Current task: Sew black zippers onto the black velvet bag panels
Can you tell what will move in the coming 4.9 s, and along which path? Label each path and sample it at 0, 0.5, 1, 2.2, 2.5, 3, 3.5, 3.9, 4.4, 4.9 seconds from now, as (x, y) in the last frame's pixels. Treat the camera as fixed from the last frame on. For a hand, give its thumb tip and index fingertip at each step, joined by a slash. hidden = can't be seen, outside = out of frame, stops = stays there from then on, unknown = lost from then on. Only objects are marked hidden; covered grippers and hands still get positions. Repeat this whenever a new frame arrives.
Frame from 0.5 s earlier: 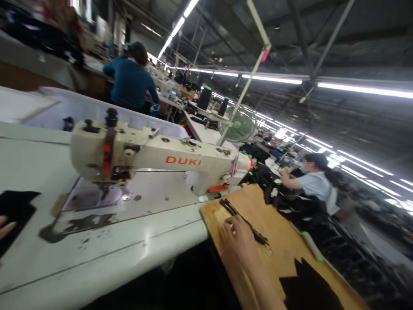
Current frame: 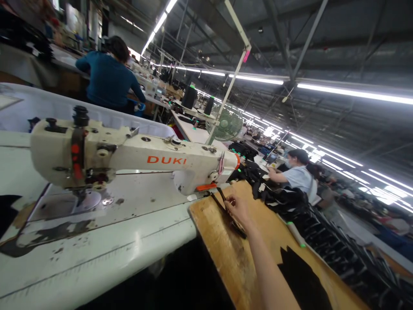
black velvet bag panel: (6, 214) (6, 214) (6, 214) outside outside outside outside outside outside outside
black zipper with gold teeth: (229, 211) (227, 209) (105, 245) (73, 257) (70, 253) (71, 248) (72, 255) (74, 252) (74, 255) (72, 250)
right hand: (225, 203)/(227, 204) (233, 191)/(230, 193) (133, 192)/(142, 200) (89, 225)/(77, 216) (83, 229)/(75, 217) (85, 226)/(76, 216) (85, 223)/(83, 207) (84, 224)/(80, 208) (83, 225)/(82, 209) (85, 227)/(78, 215)

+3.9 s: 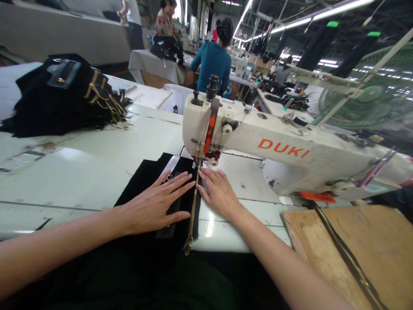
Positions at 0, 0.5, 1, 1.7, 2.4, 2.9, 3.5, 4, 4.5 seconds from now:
black velvet bag panel: (158, 205) (158, 209) (160, 205) (165, 196) (157, 204) (154, 200) (158, 196) (162, 176) (167, 159)
black zipper with gold teeth: (194, 207) (194, 209) (194, 206) (196, 200) (194, 204) (196, 196) (195, 189) (197, 173) (196, 166)
left hand: (188, 214)/(195, 184) (188, 220)/(197, 185) (185, 221)/(197, 182) (186, 218)/(198, 177) (190, 210)/(199, 173) (172, 249)/(189, 221) (169, 245)/(185, 216) (174, 220)/(193, 192) (184, 195)/(199, 174)
right hand: (198, 185)/(196, 172) (197, 186)/(197, 173) (198, 188)/(196, 177) (199, 183)/(195, 171) (202, 185)/(195, 176) (194, 234)/(183, 220) (191, 216)/(182, 214) (195, 190)/(189, 191) (202, 177)/(196, 170)

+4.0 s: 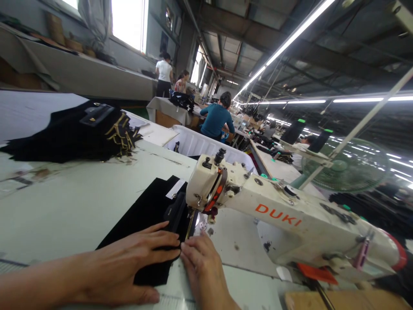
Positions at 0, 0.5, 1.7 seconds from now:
black velvet bag panel: (152, 226) (162, 205) (161, 204)
black zipper with gold teeth: (190, 226) (190, 216) (189, 214)
left hand: (150, 299)/(183, 254) (171, 256)/(193, 228) (174, 239)/(193, 229)
right hand: (185, 250)/(177, 250) (194, 230)/(189, 221) unknown

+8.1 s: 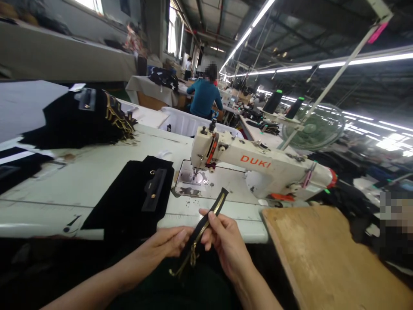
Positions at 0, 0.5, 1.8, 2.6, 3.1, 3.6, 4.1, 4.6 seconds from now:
black zipper with gold teeth: (203, 226) (199, 232) (197, 214) (197, 214) (193, 206) (194, 203) (193, 204) (194, 208)
black velvet bag panel: (134, 198) (134, 198) (134, 198) (134, 198) (137, 204) (167, 197) (168, 196) (165, 204)
right hand: (211, 212)/(199, 213) (210, 209)/(204, 217) (204, 192)/(206, 200) (200, 197)/(196, 194) (196, 192)/(192, 183) (194, 193)/(191, 185) (196, 191)/(192, 183) (197, 190)/(193, 182)

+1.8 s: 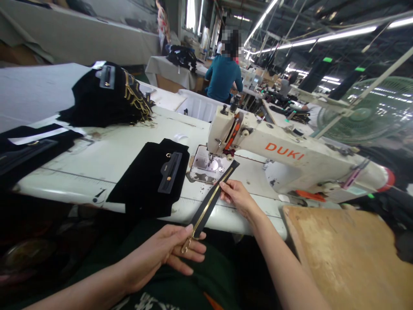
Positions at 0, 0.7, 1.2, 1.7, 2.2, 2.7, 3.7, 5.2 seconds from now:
black zipper with gold teeth: (210, 202) (210, 202) (206, 193) (208, 190) (207, 191) (207, 195) stops
black velvet bag panel: (154, 178) (154, 178) (153, 185) (181, 182) (182, 180) (179, 188) stops
left hand: (194, 223)/(203, 237) (188, 221)/(185, 225) (187, 155)/(184, 154) (201, 185)/(207, 169) (201, 191)/(212, 173) (204, 191)/(210, 172) (201, 199)/(209, 180) (206, 201)/(211, 174)
right hand: (219, 181)/(220, 189) (213, 184)/(210, 181) (210, 179)/(206, 170) (208, 180)/(205, 172) (210, 178)/(206, 170) (211, 177)/(207, 169) (207, 180)/(208, 169) (208, 180)/(208, 169)

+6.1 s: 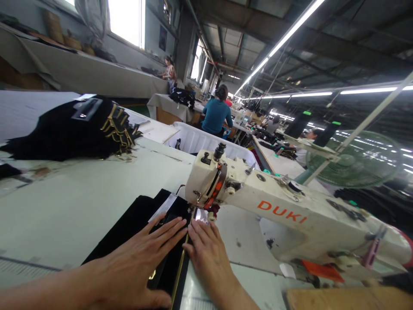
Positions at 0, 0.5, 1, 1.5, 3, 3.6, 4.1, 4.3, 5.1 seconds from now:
black zipper with gold teeth: (181, 265) (181, 265) (182, 262) (182, 264) (187, 241) (190, 224) (190, 215) stops
black velvet bag panel: (142, 251) (142, 252) (145, 248) (137, 255) (138, 245) (153, 215) (159, 202) stops
left hand: (163, 302)/(190, 233) (162, 307)/(189, 234) (167, 295)/(191, 230) (174, 288)/(190, 227) (139, 302)/(171, 294) (159, 252)/(185, 250) (175, 236)/(192, 226) (177, 232)/(192, 227) (175, 230)/(189, 227)
right hand: (182, 243)/(184, 227) (184, 242)/(184, 226) (187, 238)/(187, 222) (189, 240)/(189, 221) (177, 284)/(170, 291) (188, 246)/(180, 244) (194, 227)/(187, 220) (198, 229)/(200, 223) (201, 209)/(200, 207)

